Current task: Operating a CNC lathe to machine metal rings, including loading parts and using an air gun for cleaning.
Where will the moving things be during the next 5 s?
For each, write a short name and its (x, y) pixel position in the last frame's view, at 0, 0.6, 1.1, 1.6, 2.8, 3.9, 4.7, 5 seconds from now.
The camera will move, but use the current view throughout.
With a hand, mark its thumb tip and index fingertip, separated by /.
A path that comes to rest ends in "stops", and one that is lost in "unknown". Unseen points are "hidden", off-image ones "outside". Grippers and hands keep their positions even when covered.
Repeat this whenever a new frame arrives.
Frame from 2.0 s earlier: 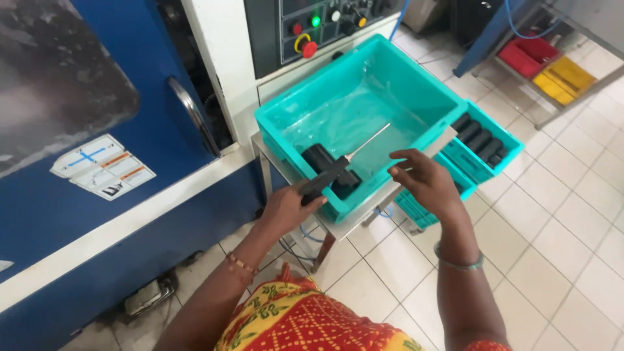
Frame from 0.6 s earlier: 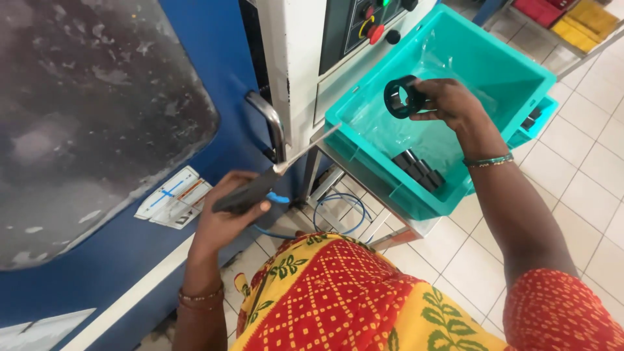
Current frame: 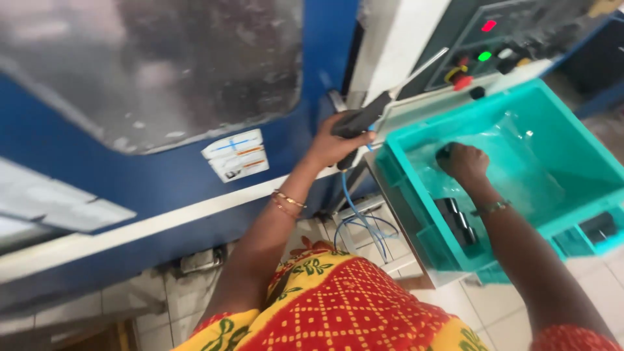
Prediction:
black air gun with metal nozzle: (364, 115) (366, 124) (366, 124) (366, 124) (213, 159) (74, 214) (192, 182) (200, 163)
blue sliding lathe door with window: (180, 102) (180, 102) (180, 102) (175, 102) (81, 137) outside outside outside
black metal ring: (447, 156) (448, 162) (448, 163) (450, 163) (453, 151) (432, 165) (239, 110) (225, 87)
left hand: (373, 138)/(367, 119) (375, 142)/(369, 124) (375, 143)/(368, 126) (375, 143)/(369, 127) (232, 167)/(217, 159) (109, 224)/(80, 212) (205, 197)/(198, 183) (209, 170)/(201, 171)
right hand: (440, 158)/(448, 154) (440, 167)/(462, 148) (439, 170)/(460, 148) (440, 171)/(460, 148) (445, 164)/(463, 141) (463, 172)/(441, 151) (250, 109)/(236, 102) (235, 82)/(222, 86)

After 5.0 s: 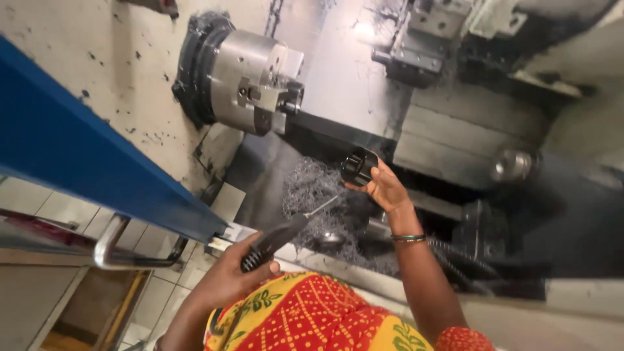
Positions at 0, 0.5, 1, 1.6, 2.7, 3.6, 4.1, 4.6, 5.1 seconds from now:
black air gun with metal nozzle: (276, 239) (258, 167) (251, 186) (235, 213) (308, 230) (310, 184) (307, 167) stops
black metal ring: (359, 166) (312, 83) (296, 63) (299, 46) (389, 154) (392, 170) (409, 178) (412, 181) (412, 185)
black metal ring with shiny bore: (292, 98) (292, 98) (270, 102) (272, 91) (361, 178) (367, 193) (380, 201) (383, 203) (383, 208)
left hand: (277, 264)/(271, 239) (273, 185)/(253, 178) (263, 208)/(244, 197) (252, 240)/(236, 221) (313, 233)/(302, 234) (319, 211)/(306, 186) (312, 194)/(309, 182) (304, 194)/(306, 179) (300, 197)/(305, 179)
right hand: (373, 169)/(357, 150) (336, 76)/(302, 84) (324, 57)/(284, 64) (326, 37)/(287, 48) (417, 151)/(382, 145) (419, 166)/(383, 161) (438, 177)/(409, 167) (440, 181)/(406, 174) (440, 185)/(410, 176)

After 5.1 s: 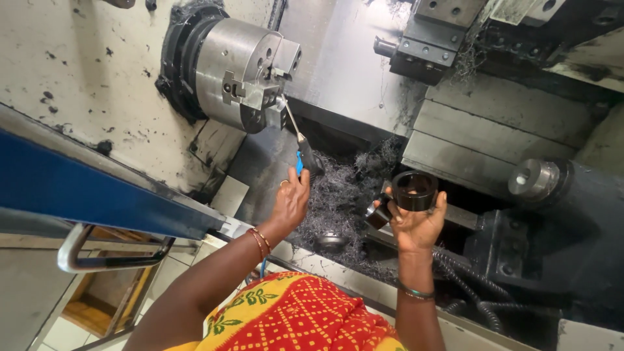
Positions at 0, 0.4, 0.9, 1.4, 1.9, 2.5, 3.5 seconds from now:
black air gun with metal nozzle: (306, 159) (305, 154) (320, 167) (318, 157) (285, 219) (69, 273) (87, 269)
black metal ring: (414, 190) (412, 191) (408, 191) (405, 189) (380, 174) (304, 96) (297, 91)
black metal ring with shiny bore: (377, 214) (375, 216) (373, 217) (370, 215) (356, 199) (306, 127) (302, 129)
left hand: (296, 193)/(301, 174) (298, 188)/(300, 171) (321, 206)/(312, 175) (320, 192)/(310, 166) (271, 262)/(279, 223) (113, 263)/(78, 246) (108, 255)/(90, 247)
right hand: (446, 193)/(413, 180) (445, 193)/(412, 180) (441, 193)/(410, 182) (437, 191)/(405, 183) (409, 169)/(379, 160) (314, 100)/(307, 88) (294, 95)/(306, 81)

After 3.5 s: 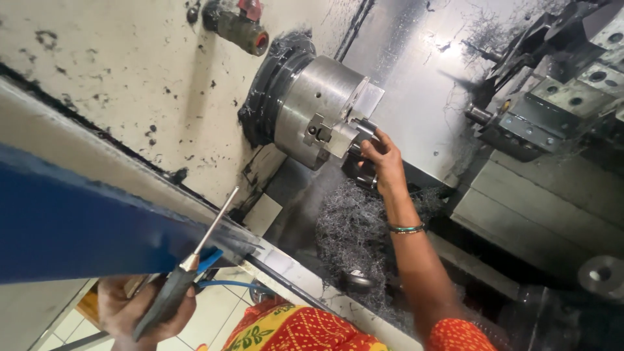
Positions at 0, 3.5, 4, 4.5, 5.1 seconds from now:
black air gun with metal nozzle: (169, 297) hidden hidden hidden (191, 282)
black metal ring: (364, 137) (380, 137) (378, 139) (382, 142) (404, 159)
black metal ring with shiny bore: (363, 173) (377, 180) (375, 182) (378, 189) (383, 263)
right hand: (363, 142)/(372, 127) (364, 149)/(377, 135) (363, 151)/(377, 138) (365, 157)/(377, 142) (384, 222)/(382, 211)

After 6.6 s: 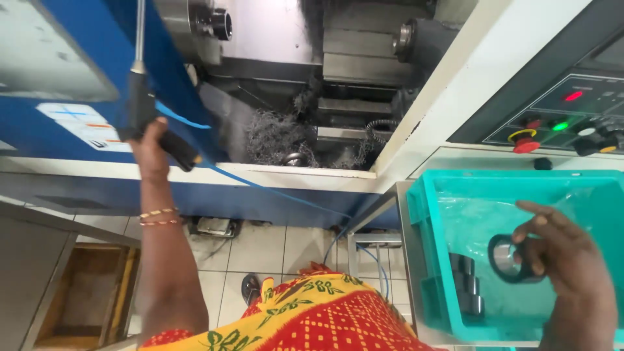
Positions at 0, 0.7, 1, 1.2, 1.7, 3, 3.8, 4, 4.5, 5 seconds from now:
black air gun with metal nozzle: (141, 107) (230, 207) (193, 202) (180, 193) (238, 193) (302, 200) (275, 220) (274, 217) (281, 201) (272, 218)
blue sliding lathe door with window: (68, 73) (189, 72) (185, 95) stops
black metal ring with shiny bore: (514, 258) (329, 251) (221, 249) (191, 257) (191, 233) (202, 192) (193, 184) (191, 184) (187, 181) (182, 180)
left hand: (162, 123)/(148, 113) (237, 221)/(247, 219) (224, 235)/(211, 198) (184, 227)/(196, 192) (211, 208)/(243, 199) (218, 177)/(217, 162) (210, 157)/(213, 154) (207, 155)/(210, 152) (195, 149)/(202, 149) (201, 152)/(205, 152)
right hand: (538, 217)/(522, 206) (324, 233)/(312, 221) (203, 233)/(193, 229) (164, 260)/(154, 257) (241, 223)/(245, 199) (310, 226)/(318, 235) (275, 239)/(287, 231) (273, 237)/(287, 230) (286, 224)/(299, 239) (272, 237)/(283, 231)

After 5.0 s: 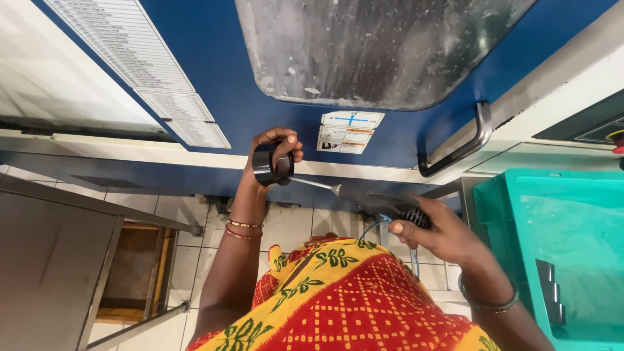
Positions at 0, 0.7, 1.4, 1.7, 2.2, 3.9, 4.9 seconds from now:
black air gun with metal nozzle: (383, 204) (395, 194) (369, 192) (358, 201) (350, 242) hidden hidden
black metal ring with shiny bore: (273, 164) (273, 169) (269, 155) (259, 151) (252, 154) outside outside
left hand: (294, 135)/(295, 135) (288, 140)/(293, 138) (273, 148)/(273, 140) (264, 145)/(265, 129) (269, 157)/(260, 130) outside outside
right hand: (391, 224)/(391, 217) (410, 221)/(410, 227) (373, 222)/(373, 201) (359, 229)/(363, 211) (356, 270)/(358, 251) unknown

